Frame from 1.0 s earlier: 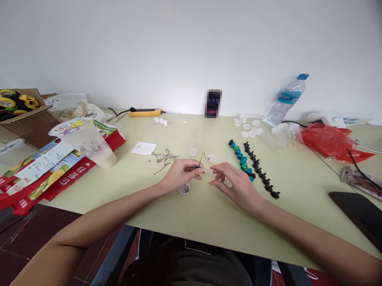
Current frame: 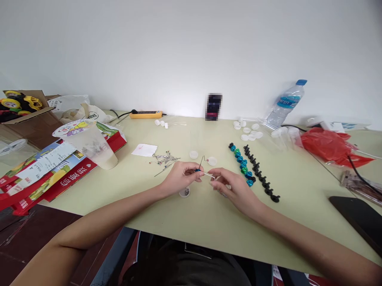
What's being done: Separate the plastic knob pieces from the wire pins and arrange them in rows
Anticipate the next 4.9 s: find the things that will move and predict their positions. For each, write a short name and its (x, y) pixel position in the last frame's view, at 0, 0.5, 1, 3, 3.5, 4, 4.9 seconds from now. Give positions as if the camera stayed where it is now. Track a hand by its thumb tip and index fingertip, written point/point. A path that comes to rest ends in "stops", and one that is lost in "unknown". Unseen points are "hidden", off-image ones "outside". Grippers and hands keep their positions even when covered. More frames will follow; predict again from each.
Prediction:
blue knob with wire pin: (198, 170) (200, 173) (196, 170) (201, 179) (201, 177) (202, 171) (208, 177)
black plastic knob piece: (276, 199) (276, 199) (276, 199) (276, 199) (276, 199) (260, 205) (229, 217)
thin white strip: (208, 175) (210, 176) (206, 131) hidden hidden hidden hidden
left hand: (205, 173)/(204, 178) (208, 178)/(207, 179) (201, 164)/(202, 168) (206, 174)/(206, 180) (207, 173)/(206, 177) (208, 175)/(208, 172) (210, 181)/(208, 176)
right hand: (213, 180)/(208, 175) (225, 181)/(214, 182) (224, 128)/(213, 129) unknown

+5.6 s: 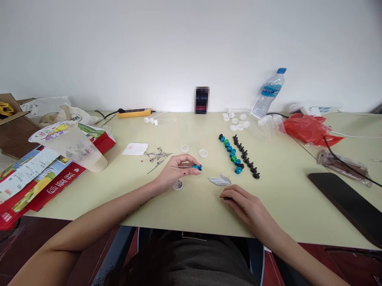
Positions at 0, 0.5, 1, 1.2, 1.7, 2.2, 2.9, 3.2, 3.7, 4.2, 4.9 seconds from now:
black plastic knob piece: (216, 180) (213, 162) (209, 170) (210, 172) (208, 171) (209, 173) stops
left hand: (201, 171)/(198, 167) (200, 161)/(201, 159) (200, 172)/(198, 167) (201, 175)/(199, 170) (200, 174)/(199, 168) (201, 175)/(199, 171) (199, 171)/(198, 171) (200, 172)/(198, 170) (200, 175)/(199, 171) (201, 177)/(199, 171) (201, 179)/(199, 171)
right hand: (229, 200)/(221, 200) (212, 166)/(204, 160) (208, 176)/(206, 169) (208, 177)/(207, 170) (212, 177)/(206, 171) (210, 177)/(208, 172) (211, 178)/(207, 173) (210, 178)/(205, 174) (211, 179)/(205, 176) (209, 181)/(204, 174) (209, 179)/(207, 172)

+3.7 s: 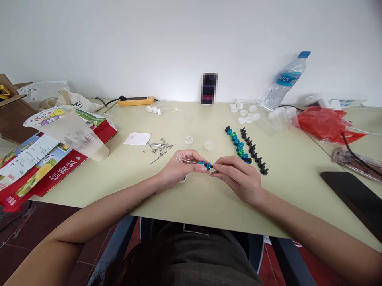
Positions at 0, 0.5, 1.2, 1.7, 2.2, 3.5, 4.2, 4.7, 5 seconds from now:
left hand: (207, 169)/(205, 164) (207, 171)/(205, 165) (208, 173)/(206, 165) (207, 170)/(205, 164) (206, 168)/(204, 163) (207, 168)/(204, 162) (204, 163)/(201, 158) (208, 172)/(205, 164) (210, 176)/(206, 168)
right hand: (218, 173)/(212, 170) (216, 175)/(211, 168) (215, 174)/(214, 166) (218, 173)/(213, 162) (215, 171)/(213, 165) (224, 171)/(213, 162) (234, 173)/(214, 152) (218, 174)/(216, 171) (220, 172)/(217, 170)

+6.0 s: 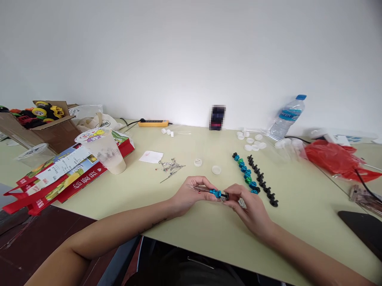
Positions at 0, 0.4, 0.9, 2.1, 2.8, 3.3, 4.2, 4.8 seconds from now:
left hand: (218, 201)/(214, 192) (218, 202)/(214, 192) (218, 203)/(214, 193) (217, 198)/(213, 190) (217, 196)/(213, 190) (214, 191)/(213, 188) (215, 194)/(213, 189) (215, 194)/(213, 190)
right hand: (227, 199)/(226, 197) (227, 197)/(228, 202) (228, 198)/(228, 206) (226, 198)/(225, 196) (226, 198)/(226, 197) (226, 197)/(225, 195) stops

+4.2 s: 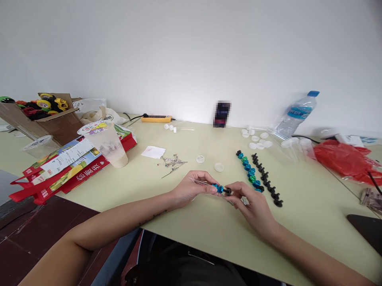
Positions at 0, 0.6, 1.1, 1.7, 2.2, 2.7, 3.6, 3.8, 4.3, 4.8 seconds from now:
right hand: (228, 195)/(227, 193) (228, 194)/(226, 193) (227, 195)/(228, 197) (228, 195)/(229, 203) (229, 193)/(229, 201) (228, 191)/(229, 200) (228, 193)/(227, 199) (227, 193)/(225, 191) stops

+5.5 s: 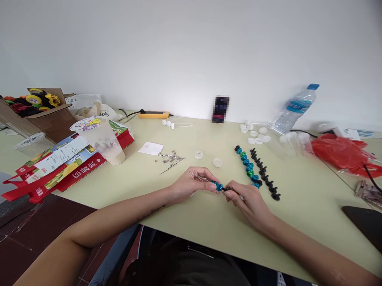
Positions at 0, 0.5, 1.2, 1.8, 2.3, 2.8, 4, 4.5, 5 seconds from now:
blue knob with wire pin: (218, 186) (218, 185) (217, 184) (218, 186) (219, 187) (218, 186) (217, 182) (216, 182) (215, 178)
black plastic knob piece: (226, 189) (225, 187) (226, 187) (225, 188) (226, 190) (226, 188) (226, 185) (226, 185) (224, 180)
left hand: (218, 188)/(217, 183) (217, 187)/(216, 181) (217, 186)/(215, 181) (217, 188)/(216, 182) (217, 187)/(216, 182) (217, 188)/(216, 182) (217, 185)/(215, 179) (217, 185)/(216, 180) (215, 181)/(214, 175)
right hand: (226, 190)/(229, 199) (226, 190)/(228, 195) (226, 190)/(225, 190) (226, 190)/(227, 196) (226, 191)/(228, 198) (226, 190)/(227, 196) (226, 188)/(225, 188) (232, 187)/(225, 186) (233, 187)/(223, 178)

